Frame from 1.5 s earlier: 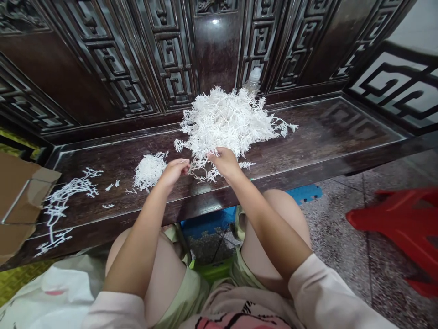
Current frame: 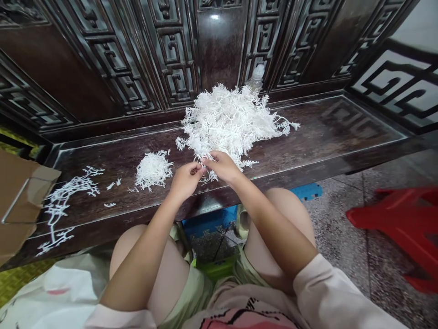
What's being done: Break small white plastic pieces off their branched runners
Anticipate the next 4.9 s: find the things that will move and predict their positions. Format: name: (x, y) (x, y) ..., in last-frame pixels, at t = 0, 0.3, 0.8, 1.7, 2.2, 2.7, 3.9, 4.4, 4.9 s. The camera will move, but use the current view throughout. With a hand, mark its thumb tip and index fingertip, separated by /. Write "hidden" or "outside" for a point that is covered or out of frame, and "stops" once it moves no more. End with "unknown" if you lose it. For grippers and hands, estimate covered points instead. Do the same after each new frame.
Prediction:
white branched plastic runner: (207, 171) (205, 171) (210, 169) (208, 169) (207, 174) (217, 169) (197, 172) (202, 170) (203, 176)
left hand: (206, 169)/(203, 174) (203, 167)/(201, 173) (207, 168)/(205, 174) (165, 161)/(160, 166) (199, 168)/(198, 172) (212, 174)/(211, 182) (193, 160)/(192, 163) (198, 163)/(195, 161) (197, 161)/(200, 164)

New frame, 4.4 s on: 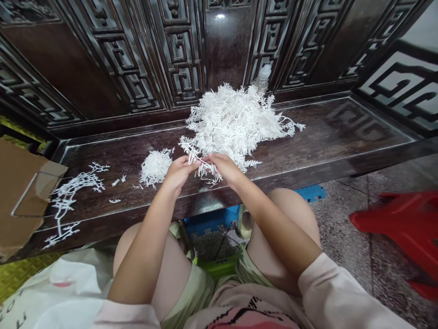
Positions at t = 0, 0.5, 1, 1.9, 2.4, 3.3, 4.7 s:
left hand: (204, 162)/(200, 160) (203, 160)/(205, 162) (205, 161)/(206, 164) (206, 164)/(205, 168) (180, 156)/(177, 161) (201, 165)/(199, 171) (203, 163)/(201, 158)
right hand: (209, 153)/(203, 160) (205, 159)/(203, 162) (206, 158)/(206, 161) (209, 157)/(210, 162) (211, 155)/(215, 161) (203, 162)/(205, 168) (201, 162)/(201, 168)

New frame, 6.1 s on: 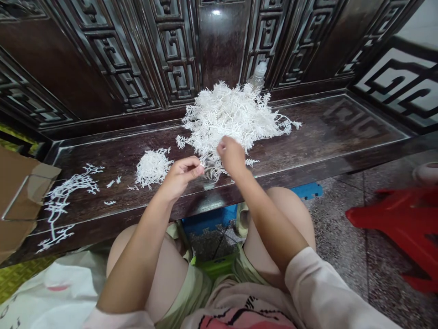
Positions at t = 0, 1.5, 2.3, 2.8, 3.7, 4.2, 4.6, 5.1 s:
white branched plastic runner: (213, 168) (206, 178) (206, 178) (204, 175) (207, 173) (204, 169) (207, 171) (210, 174)
left hand: (204, 167)/(200, 172) (190, 162)/(188, 167) (198, 163)/(197, 162) (191, 154)/(193, 165) (154, 157)/(153, 153) (195, 163)/(194, 160) (175, 157)/(179, 156) (192, 167)/(195, 163)
right hand: (218, 142)/(219, 149) (198, 159)/(201, 164) (202, 160)/(205, 164) (201, 158)/(202, 162) (198, 163)/(197, 169) (201, 162)/(200, 169) (209, 158)/(208, 168) (205, 162)/(204, 171)

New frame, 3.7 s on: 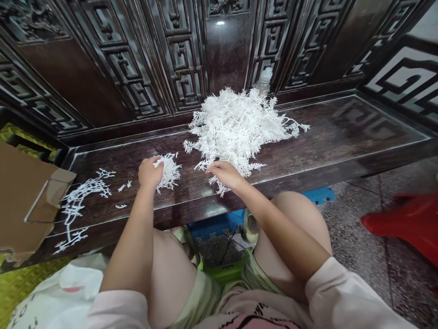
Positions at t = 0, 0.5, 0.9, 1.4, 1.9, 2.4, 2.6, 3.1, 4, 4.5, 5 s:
white branched plastic runner: (216, 177) (213, 173) (216, 176) (219, 179) (219, 178) (219, 177) (218, 177) (212, 175) (214, 175) (238, 165) (222, 178)
left hand: (164, 162)/(163, 158) (204, 168)/(203, 165) (185, 162)/(188, 160) (202, 172)/(204, 167) (213, 163)/(214, 170) (213, 166)/(214, 171) (211, 167)/(210, 170) (207, 162)/(205, 165) (211, 167)/(208, 170) (179, 161)/(177, 166) (171, 169)/(170, 169)
right hand: (207, 167)/(206, 174) (210, 167)/(209, 173) (218, 163)/(217, 173) (214, 167)/(213, 176) (214, 167)/(214, 176) (216, 166)/(217, 176) (216, 167)/(220, 177) (211, 166)/(216, 175) (214, 168)/(218, 177) (240, 153)/(243, 162) (216, 172)/(214, 179)

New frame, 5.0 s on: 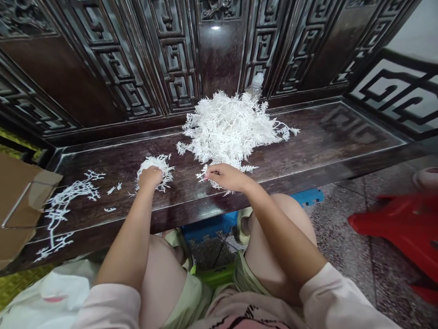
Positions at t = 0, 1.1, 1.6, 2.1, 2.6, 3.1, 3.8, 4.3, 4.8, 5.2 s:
white branched plastic runner: (214, 180) (212, 178) (227, 166) (208, 174) (205, 178) (210, 190) (203, 187) (225, 177) (213, 183) (213, 183)
left hand: (163, 170)/(162, 170) (197, 172)/(193, 172) (156, 167)/(154, 167) (189, 162)/(194, 162) (203, 172)/(203, 173) (202, 177)/(196, 183) (195, 174)/(186, 183) (153, 170)/(152, 175) (169, 165)/(168, 166) (206, 174)/(203, 183)
right hand: (207, 174)/(205, 181) (209, 166)/(213, 175) (228, 150)/(224, 159) (208, 175)/(209, 181) (206, 174)/(206, 182) (202, 175)/(211, 182) (199, 174)/(208, 181) (223, 161)/(224, 171) (206, 174)/(203, 183) (209, 172)/(208, 181)

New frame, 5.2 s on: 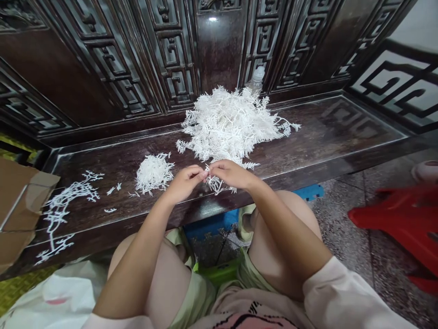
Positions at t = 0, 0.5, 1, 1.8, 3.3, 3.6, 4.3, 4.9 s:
white branched plastic runner: (216, 182) (231, 169) (221, 181) (220, 179) (34, 173) (57, 203) stops
left hand: (208, 173)/(205, 182) (174, 165)/(170, 179) (157, 164)/(162, 165) (215, 178)/(215, 163) (70, 177)/(50, 174) unknown
right hand: (211, 170)/(210, 180) (228, 152)/(229, 160) (211, 164)/(210, 172) (223, 149)/(220, 157) (235, 150)/(229, 151) (228, 160)/(226, 158) (237, 143)/(231, 142) (235, 154)/(229, 152)

